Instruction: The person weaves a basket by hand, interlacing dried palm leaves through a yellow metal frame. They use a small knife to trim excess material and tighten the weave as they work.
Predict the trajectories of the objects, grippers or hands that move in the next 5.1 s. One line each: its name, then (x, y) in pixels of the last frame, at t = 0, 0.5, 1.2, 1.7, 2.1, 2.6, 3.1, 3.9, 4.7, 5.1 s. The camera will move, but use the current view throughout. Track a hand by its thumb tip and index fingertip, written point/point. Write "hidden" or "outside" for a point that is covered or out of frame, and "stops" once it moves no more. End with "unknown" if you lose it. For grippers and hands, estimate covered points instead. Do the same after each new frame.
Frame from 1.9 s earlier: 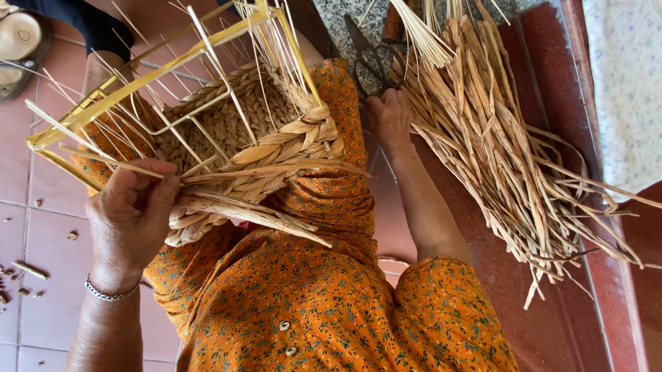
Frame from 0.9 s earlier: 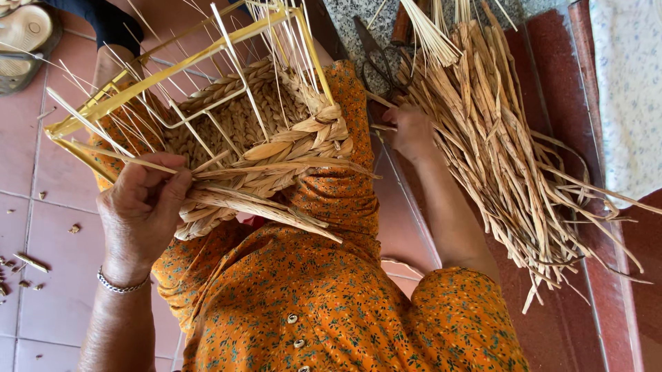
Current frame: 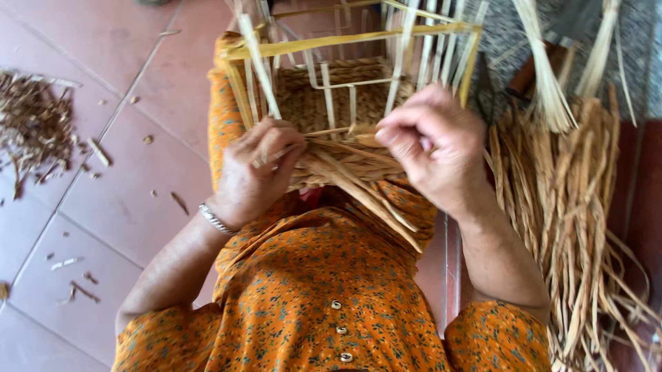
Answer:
woven basket on yellow metal frame: (346, 109) (353, 97) (355, 94) (358, 91) (356, 92) (349, 101) (349, 98) (353, 110) (349, 116) (351, 105)
dried palm leaf strand: (370, 133) (325, 131) hidden hidden hidden hidden hidden hidden hidden hidden
dried palm leaf strand: hidden hidden hidden hidden hidden hidden hidden hidden (590, 150) (400, 151)
left hand: (300, 145)/(299, 139) (307, 169)/(296, 163) (305, 120)/(294, 63) (343, 108)/(334, 113) (318, 139)/(332, 105) (351, 159)/(344, 116) (350, 138)/(355, 108) (340, 125)/(341, 119) (315, 150)/(314, 142) (323, 156)/(328, 145)
right hand: (381, 127)/(388, 130) (328, 142)/(341, 139) (340, 172)/(366, 147) (374, 165)/(373, 150) (378, 138)/(385, 127) (370, 109)/(372, 109) (374, 111)/(380, 109) (398, 160)/(421, 167) (589, 139)/(598, 141) (405, 151)/(411, 150)

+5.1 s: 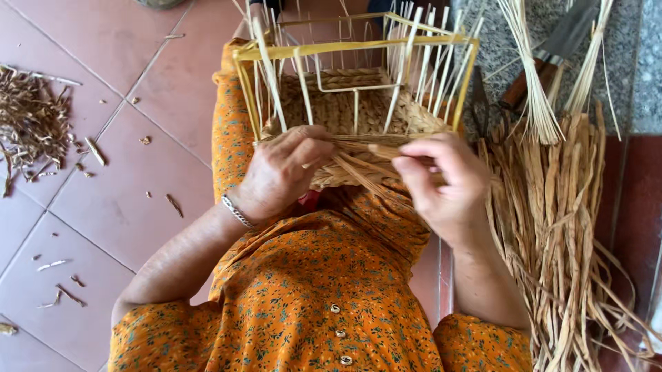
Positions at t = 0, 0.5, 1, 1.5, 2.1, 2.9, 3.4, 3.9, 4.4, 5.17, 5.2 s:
woven basket on yellow metal frame: (352, 109) (355, 105) (355, 103) (349, 105) (359, 104) (357, 105) (342, 97) (323, 97) stops
dried palm leaf strand: (398, 154) (452, 153) (436, 147) hidden hidden hidden hidden hidden hidden hidden hidden
left hand: (323, 157)/(328, 146) (329, 147)/(330, 143) (342, 138)/(353, 112) (351, 132)/(349, 126) (361, 143)/(347, 129) (278, 120)/(284, 113) (255, 99)/(248, 110) (223, 96)/(217, 111) (339, 117)/(340, 106) (326, 125)/(361, 112) (326, 126)/(362, 111)
right hand: (403, 154)/(408, 153) (346, 139)/(360, 143) (381, 177)/(391, 169) (428, 103)/(434, 103) (366, 122)/(349, 101) (384, 102)/(384, 110) (394, 134)/(399, 153) (493, 142)/(468, 158) (443, 204)/(446, 203) (388, 174)/(394, 154) (385, 173)/(391, 157)

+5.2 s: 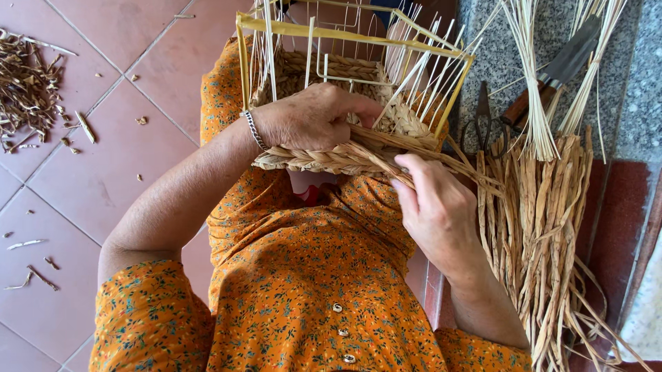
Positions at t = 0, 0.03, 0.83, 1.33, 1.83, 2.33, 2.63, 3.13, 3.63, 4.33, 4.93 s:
woven basket on yellow metal frame: (341, 98) (341, 99) (339, 98) (342, 103) (340, 103) (339, 104) (340, 105) (337, 105) (334, 106) (335, 107) (342, 114)
left hand: (342, 127)/(376, 118) (342, 128)/(378, 117) (363, 152)/(368, 143) (368, 151)/(358, 144) (341, 164)/(356, 145) (367, 125)/(371, 83) (367, 129)/(378, 115) (367, 143)/(394, 130) (387, 153)/(386, 138) (377, 126)/(374, 122) (377, 154)/(377, 152)
right hand: (395, 180)/(405, 161) (393, 178)/(401, 164) (409, 129)/(409, 126) (411, 130)/(405, 126) (375, 131)/(393, 128) (420, 143)/(431, 142) (398, 164)/(397, 156) (396, 167)/(399, 159) (408, 143)/(407, 143) (404, 152)/(415, 157) (532, 182)/(537, 185)

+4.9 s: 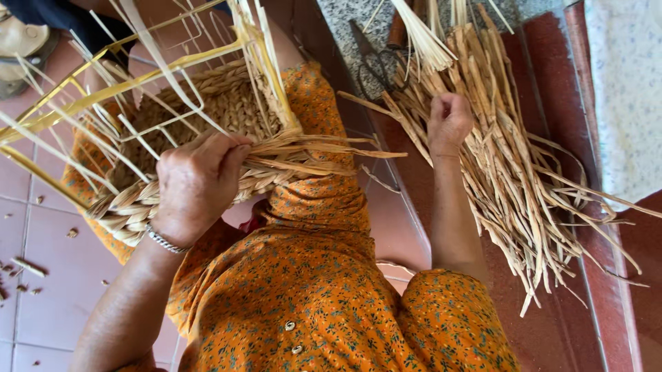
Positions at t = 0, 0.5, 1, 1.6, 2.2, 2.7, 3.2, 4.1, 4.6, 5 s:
dried palm leaf strand: hidden (474, 76) (341, 117) (354, 100) (342, 95) (335, 101) hidden hidden hidden hidden
left hand: (247, 145)/(246, 144) (245, 150)/(241, 144) (245, 148)/(239, 139) (251, 170)/(242, 164) (236, 121)/(221, 81) (260, 140)/(278, 107) (269, 132)/(274, 126) (269, 143)/(263, 140) (268, 106)/(239, 61) (276, 109)/(280, 100)
right hand: (434, 81)/(439, 82) (462, 70)/(469, 71) (350, 106)/(358, 107) (266, 134)/(281, 129) (293, 155)/(299, 132) (324, 127)/(322, 111) (283, 97)/(300, 90) (282, 107)/(304, 100) (320, 131)/(333, 110) (361, 119)/(358, 111)

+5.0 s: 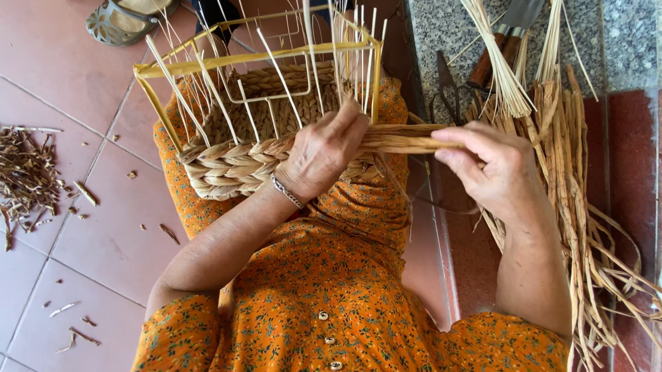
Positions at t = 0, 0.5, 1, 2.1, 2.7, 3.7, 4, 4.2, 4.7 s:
woven basket on yellow metal frame: (271, 119) (269, 120) (273, 121) (284, 115) (280, 106) (277, 71) stops
dark metal scissors: (447, 88) (447, 88) (447, 88) (447, 88) (447, 88) (466, 104) (522, 105) (520, 124) (413, 102)
left hand: (356, 121)/(363, 114) (358, 134)/(371, 128) (378, 142)/(374, 130) (336, 153)/(338, 137) (177, 120)/(187, 133) (199, 142)/(191, 140) (309, 145)/(308, 132) (359, 105)/(368, 88) (376, 78)/(364, 69)
right hand: (437, 151)/(436, 144) (418, 174)/(414, 158) (443, 102)/(443, 102) (404, 99)/(381, 88) (499, 69)/(508, 60) (465, 82)/(465, 74) (527, 100)/(525, 85) (507, 133)/(513, 100) (379, 124)/(400, 80)

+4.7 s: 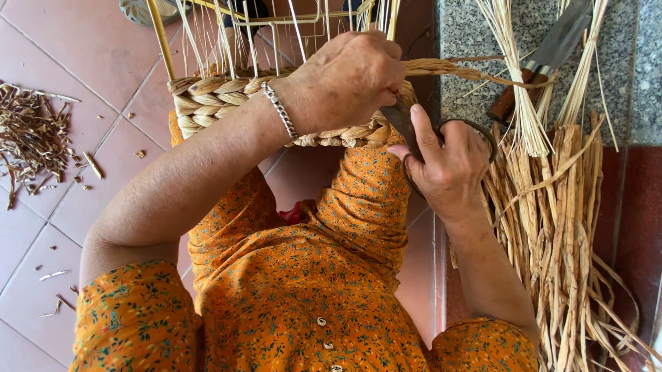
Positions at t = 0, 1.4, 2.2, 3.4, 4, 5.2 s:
dark metal scissors: (424, 134) (424, 145) (418, 150) (435, 176) (436, 156) (431, 144)
left hand: (391, 102)/(381, 92) (366, 112)/(368, 109) (327, 193)/(319, 191) (351, 151)/(362, 151) (355, 142)/(361, 147) (352, 140)/(351, 149)
right hand: (388, 146)/(415, 108) (386, 156)/(407, 118) (387, 167)/(415, 122) (431, 189)/(405, 164) (434, 161)/(411, 161) (418, 148)/(402, 162)

